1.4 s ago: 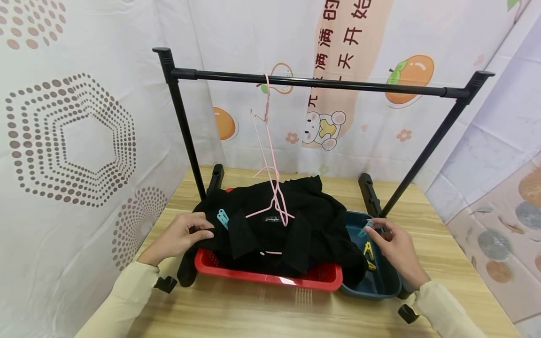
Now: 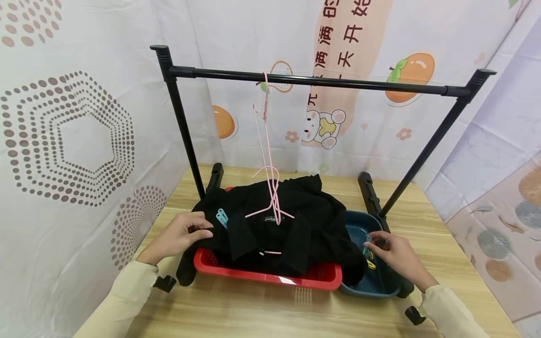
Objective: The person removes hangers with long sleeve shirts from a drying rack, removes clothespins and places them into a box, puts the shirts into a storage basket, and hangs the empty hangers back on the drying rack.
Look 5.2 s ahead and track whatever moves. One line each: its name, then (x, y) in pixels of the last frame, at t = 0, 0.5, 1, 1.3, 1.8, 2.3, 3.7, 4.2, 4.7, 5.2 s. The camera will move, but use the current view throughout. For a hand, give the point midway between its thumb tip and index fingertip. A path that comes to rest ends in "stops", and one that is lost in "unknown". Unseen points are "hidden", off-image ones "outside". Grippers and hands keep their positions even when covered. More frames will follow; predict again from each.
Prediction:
light blue clothespin: (368, 247) (368, 253) stops
black long sleeve shirt: (276, 230) (276, 231) (276, 231) (277, 232) (277, 233) (277, 232) (276, 232) (275, 233) (274, 235) (273, 243)
right hand: (367, 243) (365, 251) (365, 255) (365, 255) (366, 248) (362, 227) (304, 234) (286, 232) (269, 228) (254, 223)

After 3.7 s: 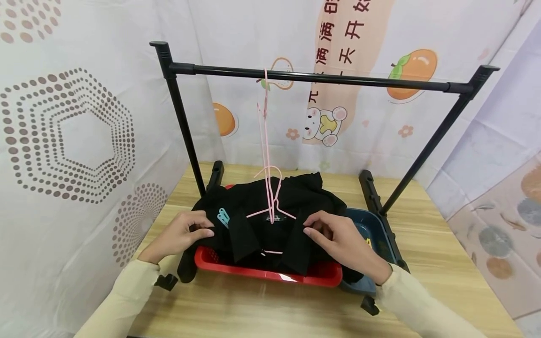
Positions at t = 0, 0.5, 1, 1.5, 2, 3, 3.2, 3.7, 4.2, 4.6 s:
black long sleeve shirt: (276, 230) (276, 231) (275, 233) (274, 241) (274, 241) (298, 219) (298, 218) (296, 222) stops
right hand: (304, 232) (286, 230) (269, 226) (255, 221) (246, 213) (233, 215) (228, 223) (216, 224) stops

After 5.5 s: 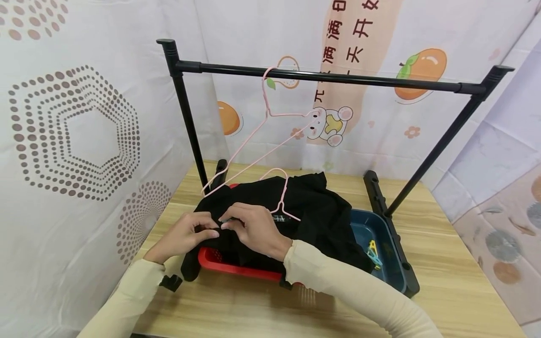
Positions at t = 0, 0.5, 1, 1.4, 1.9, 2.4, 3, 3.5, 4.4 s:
light blue clothespin: (226, 223) (226, 221) (230, 219) (236, 224) (246, 228) (255, 228) (264, 227) (273, 227) (292, 229)
black long sleeve shirt: (296, 226) (297, 226) (296, 225) (297, 225) (301, 224) (303, 220) (300, 206) (267, 231) (279, 232)
right hand: (218, 226) (217, 224) (221, 222) (227, 225) (237, 227) (246, 226) (256, 226) (266, 225) (286, 226)

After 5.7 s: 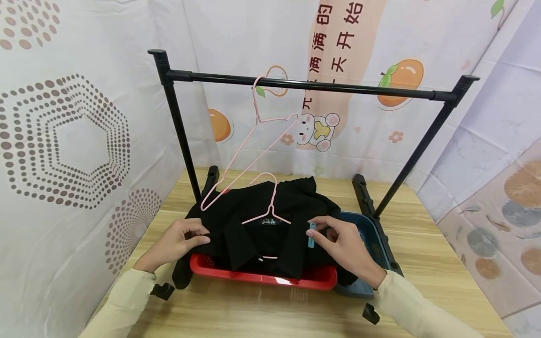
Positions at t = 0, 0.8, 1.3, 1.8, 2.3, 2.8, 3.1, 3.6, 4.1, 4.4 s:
light blue clothespin: (311, 235) (327, 233) (340, 230) (352, 227) (362, 227) (368, 232) (368, 237) (363, 248) (363, 253) (363, 258)
right hand: (308, 232) (324, 228) (339, 225) (351, 222) (361, 221) (367, 228) (365, 233) (362, 243) (362, 252) (365, 259)

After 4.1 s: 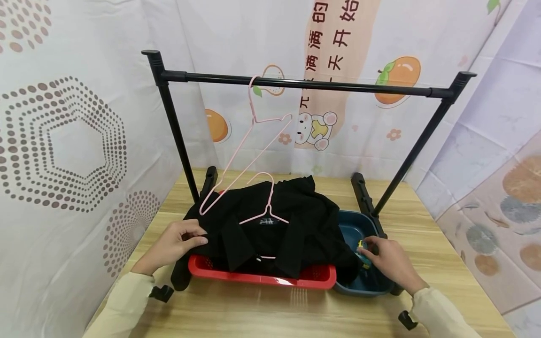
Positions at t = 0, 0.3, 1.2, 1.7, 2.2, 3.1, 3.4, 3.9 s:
left hand: (202, 244) (202, 244) (201, 244) (201, 244) (202, 244) (207, 236) (211, 236) (222, 229)
right hand: (361, 250) (364, 258) (363, 261) (363, 261) (343, 234) (340, 242) (340, 240) (333, 239)

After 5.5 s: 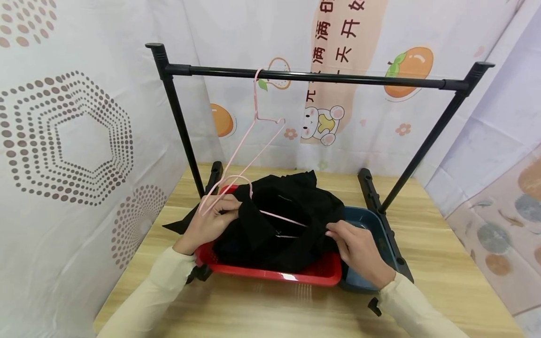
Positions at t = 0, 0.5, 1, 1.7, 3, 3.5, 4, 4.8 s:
left hand: (239, 214) (234, 209) stops
right hand: (327, 234) (343, 227) (338, 231) (340, 224) (335, 215) (335, 217) (333, 218) (320, 225)

